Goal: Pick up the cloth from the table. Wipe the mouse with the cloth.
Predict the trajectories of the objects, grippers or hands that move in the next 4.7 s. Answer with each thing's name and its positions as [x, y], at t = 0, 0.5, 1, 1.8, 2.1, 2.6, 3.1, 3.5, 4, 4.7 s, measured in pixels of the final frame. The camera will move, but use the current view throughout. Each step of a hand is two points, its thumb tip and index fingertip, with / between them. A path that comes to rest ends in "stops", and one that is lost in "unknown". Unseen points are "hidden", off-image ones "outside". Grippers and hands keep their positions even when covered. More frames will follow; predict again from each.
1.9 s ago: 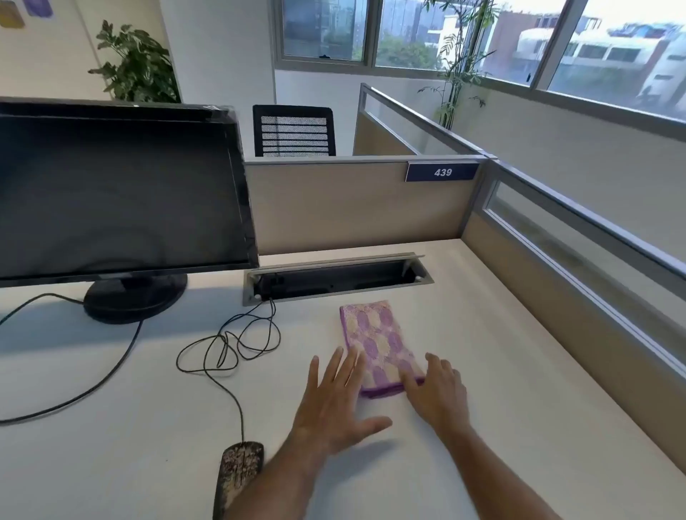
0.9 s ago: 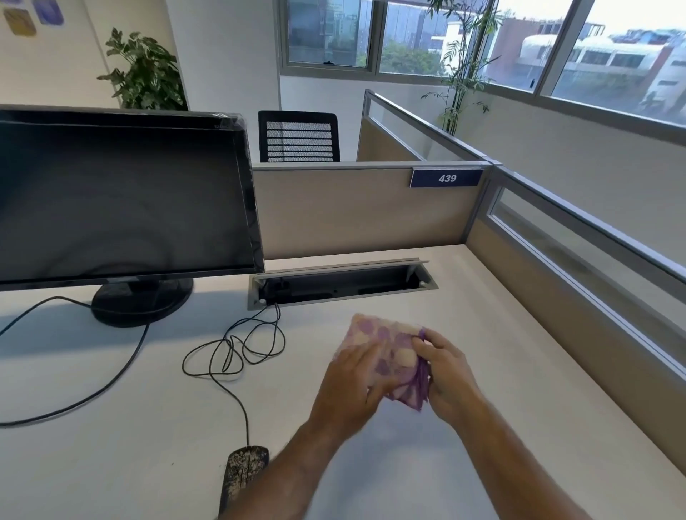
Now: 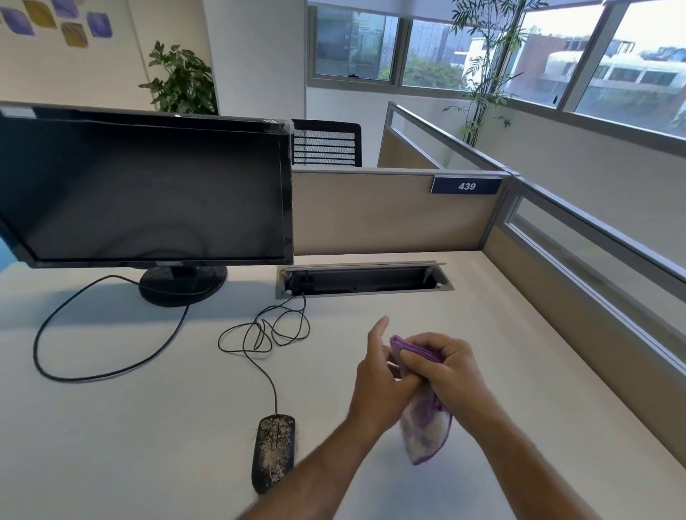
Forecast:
purple and cream patterned cloth: [423, 407] [420, 439] [374, 462] [357, 461] [357, 461] [362, 477] [364, 490] [369, 502] [372, 508] [365, 495]
left hand: [426, 370]/[394, 319] [272, 449]/[259, 386] [273, 512]/[253, 391] [270, 511]/[250, 388] [271, 511]/[251, 388] [271, 512]/[251, 389] [272, 512]/[253, 391] stops
right hand: [400, 352]/[396, 349] [351, 401]/[365, 418] [305, 418]/[304, 416] [293, 411]/[289, 417] [295, 418]/[290, 421] [297, 433]/[296, 441] [298, 449]/[292, 450] [301, 470]/[295, 457] [305, 490]/[301, 485] [301, 474]/[293, 463]

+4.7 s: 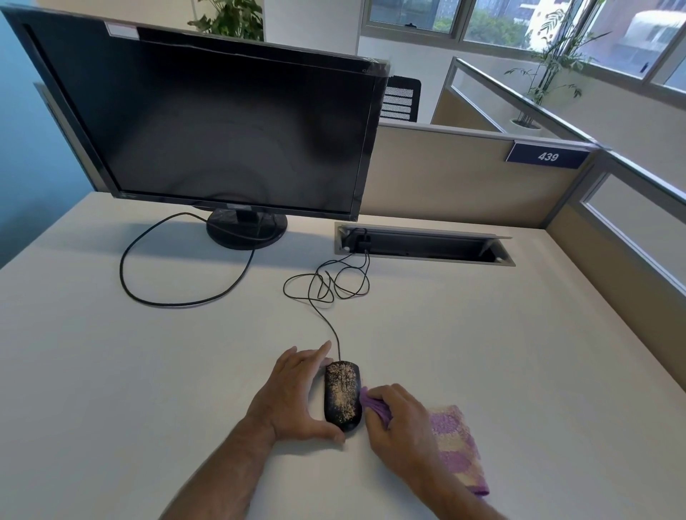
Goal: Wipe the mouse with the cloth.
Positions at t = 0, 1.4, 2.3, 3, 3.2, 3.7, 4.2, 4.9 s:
purple and cream patterned cloth: [447, 442] [439, 405] [436, 400] [438, 417] [439, 421] [443, 428] [445, 434] [450, 445]
right hand: [372, 416]/[364, 405] [366, 376]/[357, 367] [362, 362]/[355, 359] [362, 375]/[355, 370] [365, 379]/[356, 372] [366, 397]/[358, 389] [367, 414]/[357, 402] [370, 429]/[362, 417]

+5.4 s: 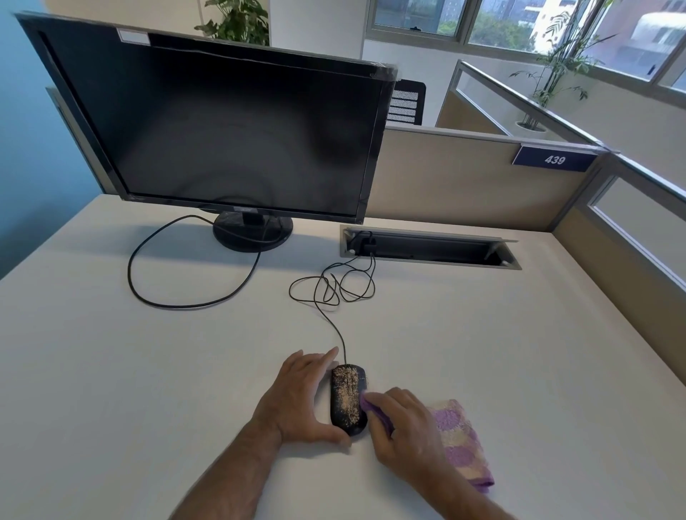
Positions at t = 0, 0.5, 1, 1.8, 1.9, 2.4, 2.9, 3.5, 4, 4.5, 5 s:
purple and cream patterned cloth: [450, 436] [449, 421] [446, 402] [442, 396] [444, 399] [447, 399] [446, 405] [443, 406] [443, 412] [447, 417] [447, 419]
right hand: [374, 416]/[367, 405] [371, 396]/[362, 388] [369, 381]/[361, 375] [366, 365]/[356, 364] [367, 364]/[357, 363] [367, 368]/[357, 366] [366, 378]/[356, 374] [369, 399]/[360, 393] [365, 408]/[359, 402] [370, 425]/[360, 414] [372, 436]/[359, 424]

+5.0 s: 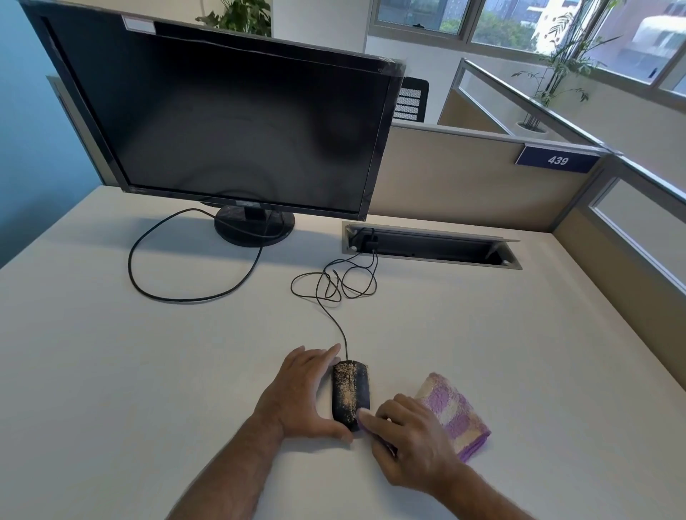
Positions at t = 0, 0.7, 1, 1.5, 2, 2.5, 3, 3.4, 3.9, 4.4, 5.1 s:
purple and cream patterned cloth: [449, 416] [445, 405] [446, 401] [447, 406] [442, 379] [444, 389] [441, 378] [440, 375] [437, 371] [447, 407] [458, 417]
right hand: [374, 431]/[361, 420] [374, 410]/[363, 406] [372, 404]/[362, 401] [376, 415]/[364, 407] [368, 370]/[361, 368] [373, 387]/[364, 385] [366, 363]/[360, 360] [365, 367]/[357, 362] [364, 370]/[359, 367] [373, 407]/[364, 398] [385, 399]/[380, 392]

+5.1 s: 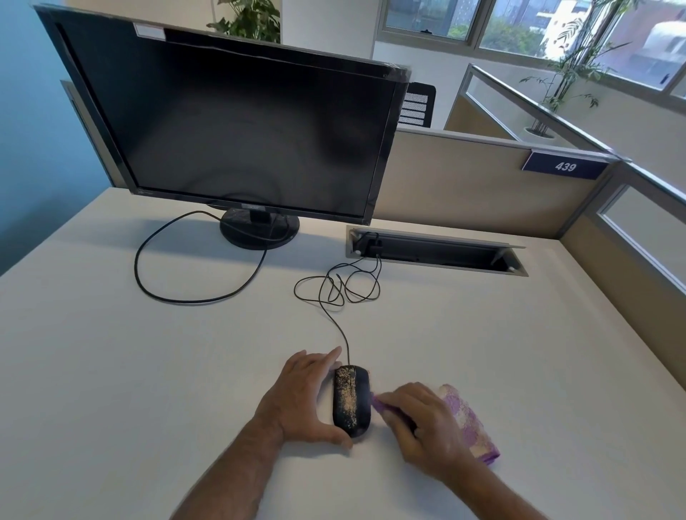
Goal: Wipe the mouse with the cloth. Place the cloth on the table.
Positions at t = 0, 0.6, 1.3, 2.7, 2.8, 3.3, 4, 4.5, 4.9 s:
purple and cream patterned cloth: [460, 426] [444, 385] [417, 353] [259, 361] [261, 363] [272, 374] [274, 385] [269, 394] [280, 400]
left hand: [353, 449]/[339, 345] [392, 367]/[366, 303] [412, 298]/[409, 296] [315, 372]/[320, 363] [324, 376]/[327, 371] [332, 391]/[334, 392] [334, 412]/[336, 407] [331, 418]/[333, 413] [355, 435]/[358, 424]
right hand: [386, 405]/[380, 398] [464, 328]/[453, 325] [422, 318]/[418, 309] [348, 436]/[366, 364] [346, 440]/[362, 366] [345, 439]/[360, 368] [346, 439]/[360, 369] [345, 440]/[360, 369] [368, 421]/[364, 369]

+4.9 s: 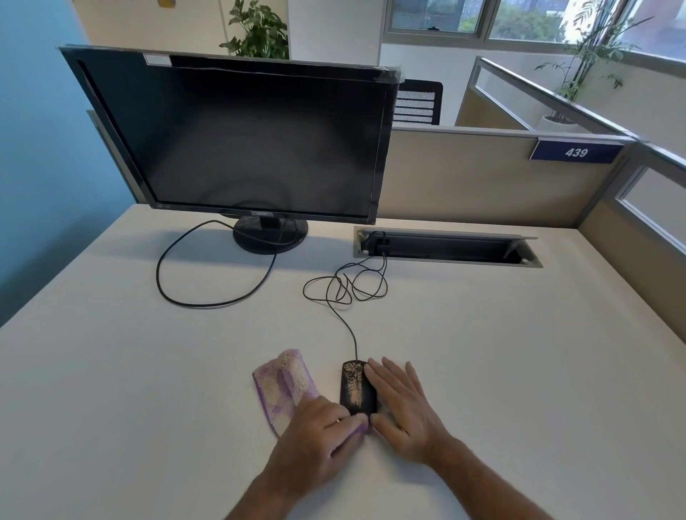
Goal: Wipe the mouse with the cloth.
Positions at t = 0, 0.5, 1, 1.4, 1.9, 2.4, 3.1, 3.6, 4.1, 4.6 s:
purple and cream patterned cloth: [287, 393] [283, 387] [278, 383] [270, 380] [275, 380] [266, 377] [270, 370] [274, 369] [279, 367] [277, 374]
left hand: [360, 427]/[363, 417] [359, 417]/[365, 407] [353, 405]/[361, 395] [342, 389]/[348, 385] [349, 397]/[356, 390] [338, 381]/[341, 376] [340, 368]/[342, 367] [345, 354]/[346, 356] [351, 352]/[352, 353] [352, 359]/[352, 359]

